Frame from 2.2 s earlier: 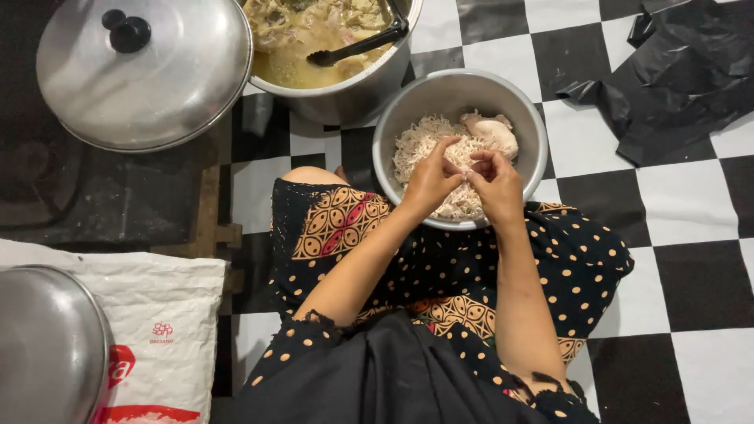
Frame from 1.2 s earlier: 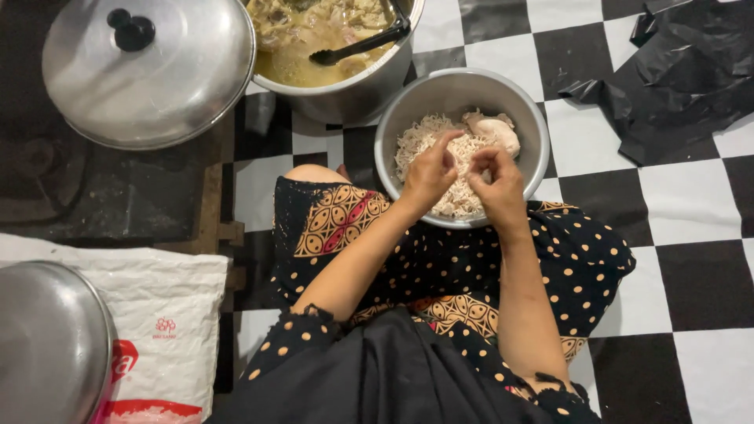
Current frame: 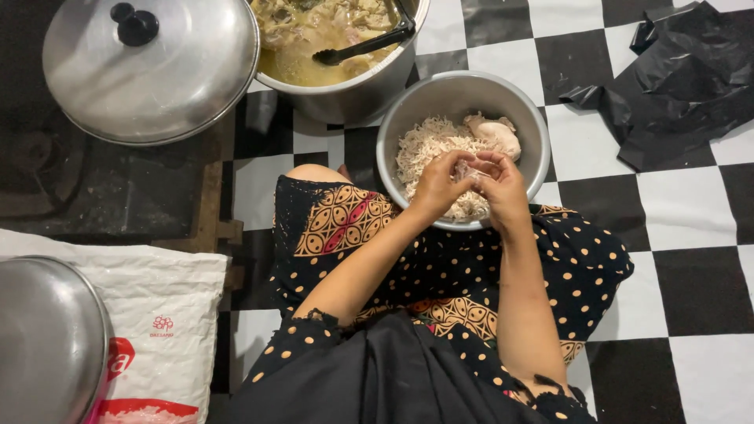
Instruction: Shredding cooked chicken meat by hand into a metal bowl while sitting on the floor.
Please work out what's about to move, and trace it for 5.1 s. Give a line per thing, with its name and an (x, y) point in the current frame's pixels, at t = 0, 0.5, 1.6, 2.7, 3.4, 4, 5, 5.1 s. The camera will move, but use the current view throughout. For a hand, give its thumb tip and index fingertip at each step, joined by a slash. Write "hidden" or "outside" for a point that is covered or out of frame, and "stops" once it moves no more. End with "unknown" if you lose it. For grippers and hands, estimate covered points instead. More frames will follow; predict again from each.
small strip of cooked chicken: (467, 172) (477, 166) (500, 167) (485, 162) (484, 166) (473, 166) stops
left hand: (477, 185)/(476, 159) (471, 172)/(461, 135) (457, 167)/(469, 138) (474, 166)/(469, 131) (474, 169)/(468, 129) (469, 168)/(463, 121) stops
right hand: (473, 182)/(481, 153) (478, 169)/(487, 150) (487, 170)/(492, 157) (494, 165)/(491, 156) (493, 165)/(493, 155) (474, 175)/(477, 156) (474, 168)/(476, 157) (471, 169)/(474, 158)

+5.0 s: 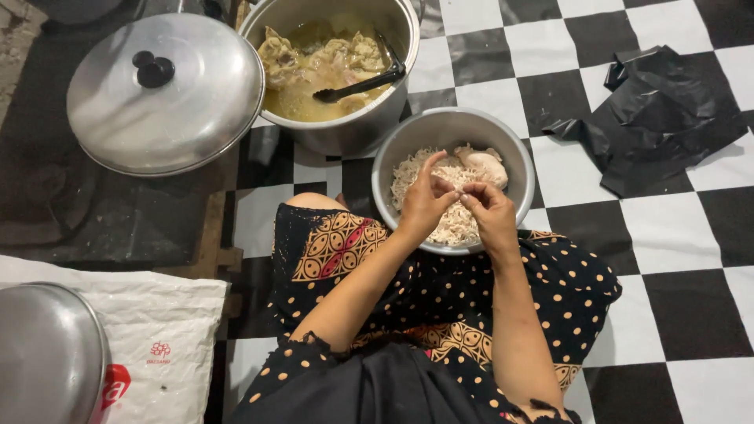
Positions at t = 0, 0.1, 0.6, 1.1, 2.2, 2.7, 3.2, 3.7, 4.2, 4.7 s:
large chunk of cooked chicken: (485, 166) (485, 166) (485, 166) (485, 166) (485, 166) (485, 166) (485, 166) (462, 168) (456, 176) (455, 176)
left hand: (454, 196)/(443, 151) (455, 197)/(445, 154) (460, 198)/(446, 155) (459, 199)/(446, 157) (436, 193)/(445, 177) (418, 156)/(420, 161) (432, 170)/(432, 175) (435, 176)/(434, 181) (452, 182)/(454, 157) (439, 168)/(454, 153)
right hand: (462, 197)/(463, 186) (459, 197)/(462, 188) (463, 198)/(468, 189) (466, 195)/(471, 185) (477, 185)/(479, 178) (452, 188)/(458, 189) (442, 212)/(446, 211) (449, 184)/(474, 167) (445, 192)/(460, 162) (461, 187)/(459, 157)

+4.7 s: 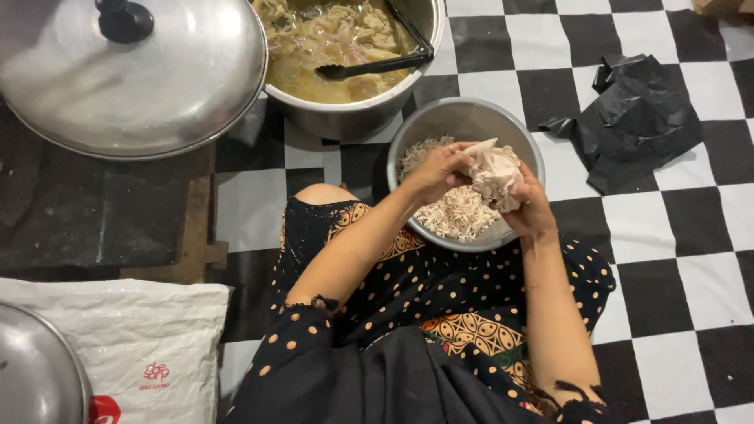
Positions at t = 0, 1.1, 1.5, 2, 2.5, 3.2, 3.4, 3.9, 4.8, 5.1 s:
large chunk of cooked chicken: (495, 173) (469, 165) (455, 156) (490, 190) (485, 198) (486, 198) (475, 181) (490, 197) (481, 189) (466, 174)
left hand: (474, 162)/(485, 146) (478, 167)/(469, 154) (465, 149)/(453, 152) (489, 196)/(487, 176) (486, 175)/(481, 159) (472, 177)/(478, 168) (472, 179)/(469, 160) (466, 165)/(466, 151) (466, 182)/(460, 114) (439, 179)/(447, 167)
right hand: (505, 186)/(499, 153) (466, 184)/(468, 175) (485, 196)/(473, 179) (500, 169)/(505, 160) (486, 174)/(487, 161) (481, 176)/(486, 166) (476, 185)/(474, 175) (501, 176)/(502, 170) (477, 174)/(474, 167) (478, 167)/(477, 160)

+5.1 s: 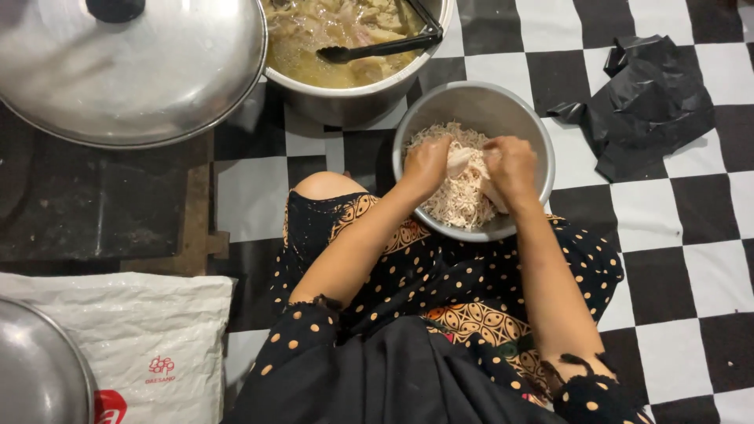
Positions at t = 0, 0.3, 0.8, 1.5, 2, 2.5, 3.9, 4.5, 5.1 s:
large chunk of cooked chicken: (474, 163) (450, 152) (489, 166) (484, 165) (494, 187) stops
left hand: (445, 168)/(453, 155) (443, 157)/(448, 141) (472, 165)/(478, 141) (476, 159)/(482, 128) (485, 163)/(483, 143) (470, 161)/(474, 146) (483, 168)/(487, 152) (478, 170)/(485, 150) (478, 164)/(481, 131)
right hand: (486, 155)/(484, 148) (447, 176)/(445, 155) (494, 171)/(500, 148) (485, 163)/(490, 154) (494, 160)/(496, 155) (529, 110)/(532, 110) (485, 169)/(489, 157) (483, 172)/(486, 158) (494, 168)/(495, 159)

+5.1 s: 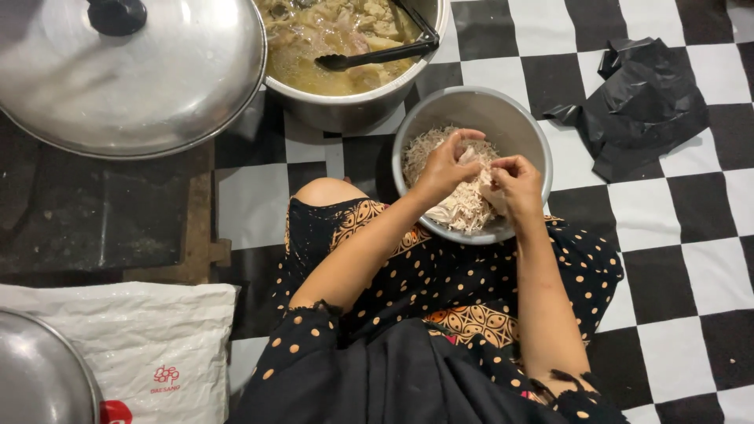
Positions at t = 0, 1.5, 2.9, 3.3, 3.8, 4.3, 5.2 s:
left hand: (477, 167)/(479, 135) (478, 178)/(479, 137) (477, 170)/(477, 126) (485, 172)/(478, 128) (484, 176)/(478, 131) (462, 151)/(459, 119) (481, 167)/(485, 140)
right hand: (493, 171)/(493, 162) (482, 180)/(487, 167) (488, 173)/(485, 165) (493, 174)/(488, 163) (484, 174)/(484, 165) (489, 183)/(481, 177) (497, 174)/(503, 163)

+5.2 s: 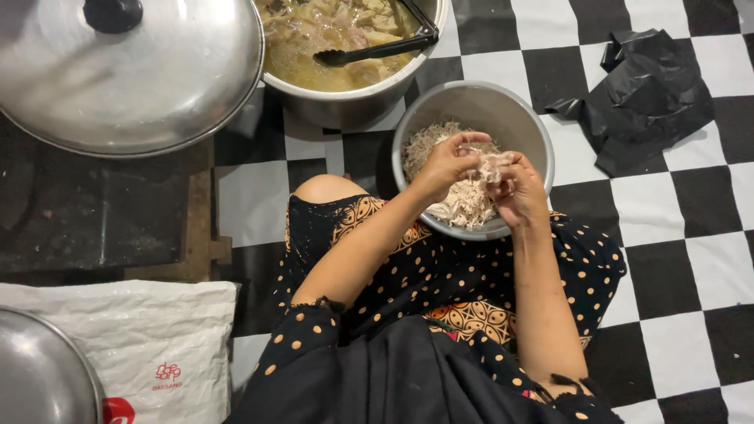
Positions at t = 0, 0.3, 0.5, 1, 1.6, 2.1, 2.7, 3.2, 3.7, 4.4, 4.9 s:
large chunk of cooked chicken: (492, 168) (491, 182) (492, 173) (496, 181) (495, 168) (494, 176) (496, 178) (493, 177) (504, 188) (486, 177) (484, 166)
left hand: (480, 162)/(485, 135) (485, 157)/(482, 125) (484, 167)/(482, 124) (487, 160)/(479, 115) (487, 159)/(483, 115) (491, 165)/(486, 117) (487, 161)/(482, 112) (485, 156)/(471, 101) (477, 146)/(472, 100) (478, 185)/(491, 151) (484, 170)/(485, 116)
right hand: (497, 170)/(503, 158) (489, 176)/(487, 169) (484, 165)/(497, 149) (497, 157)/(497, 149) (490, 162)/(500, 148) (500, 161)/(505, 145) (498, 158)/(499, 151) (488, 160)/(494, 150) (515, 155)/(519, 144) (482, 186)/(490, 168) (480, 172)/(493, 156)

